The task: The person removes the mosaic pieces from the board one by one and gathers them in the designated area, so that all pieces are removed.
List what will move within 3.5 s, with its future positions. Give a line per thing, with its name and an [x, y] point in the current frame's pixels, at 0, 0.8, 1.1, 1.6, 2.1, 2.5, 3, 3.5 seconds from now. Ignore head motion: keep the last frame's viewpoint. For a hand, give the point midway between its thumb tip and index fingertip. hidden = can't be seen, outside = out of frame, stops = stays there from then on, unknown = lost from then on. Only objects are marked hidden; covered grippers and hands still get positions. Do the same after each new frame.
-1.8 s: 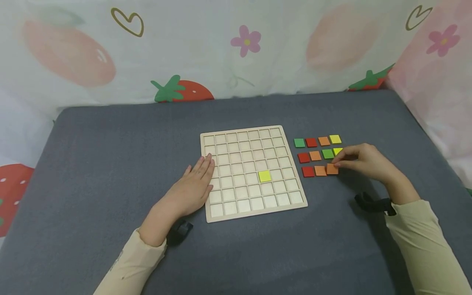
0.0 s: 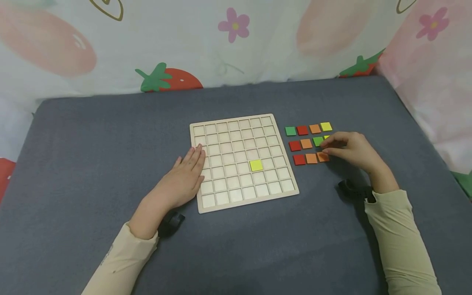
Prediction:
right hand: [313, 149] [308, 150] [301, 151] [283, 152] [266, 156] [258, 160] [254, 163] [253, 164]

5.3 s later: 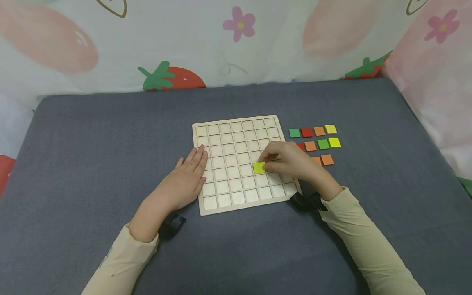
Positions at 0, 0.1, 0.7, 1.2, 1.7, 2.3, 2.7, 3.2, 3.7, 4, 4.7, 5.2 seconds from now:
yellow square mosaic tile: [259, 168] [259, 168] [260, 169] [264, 167] [271, 166] [280, 166] [285, 167] [292, 168] [301, 168] [310, 167] [330, 162] [339, 162]
right hand: [256, 165] [256, 165] [256, 165] [262, 164] [267, 163] [276, 163] [280, 164] [287, 165] [295, 164] [303, 163] [322, 157] [330, 157]

